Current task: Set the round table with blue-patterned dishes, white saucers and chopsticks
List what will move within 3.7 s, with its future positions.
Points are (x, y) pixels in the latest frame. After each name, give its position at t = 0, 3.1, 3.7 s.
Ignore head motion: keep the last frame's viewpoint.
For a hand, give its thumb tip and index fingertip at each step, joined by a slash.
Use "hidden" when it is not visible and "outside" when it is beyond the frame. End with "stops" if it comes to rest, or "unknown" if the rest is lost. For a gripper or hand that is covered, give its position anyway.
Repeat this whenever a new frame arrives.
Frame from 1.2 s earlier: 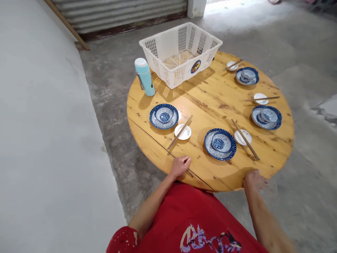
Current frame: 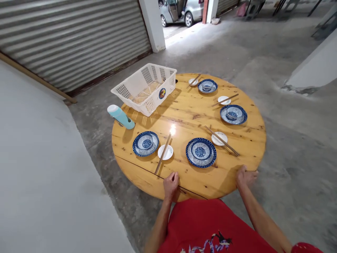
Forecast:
left hand: (177, 174)/(177, 181) (182, 164)/(182, 170) (181, 163)/(181, 170)

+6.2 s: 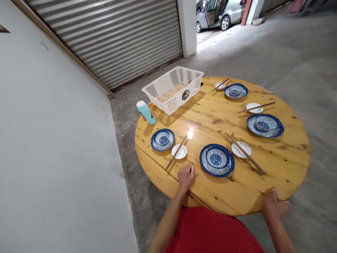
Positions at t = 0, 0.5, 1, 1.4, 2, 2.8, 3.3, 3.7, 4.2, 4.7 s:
left hand: (192, 167)/(192, 173) (192, 166)/(192, 173) (191, 167)/(191, 173) (192, 167)/(192, 174) (193, 168)/(192, 174) (193, 167)/(192, 174) (192, 168)/(192, 174) (192, 167)/(192, 174) (183, 155)/(182, 154) (179, 151)/(177, 152)

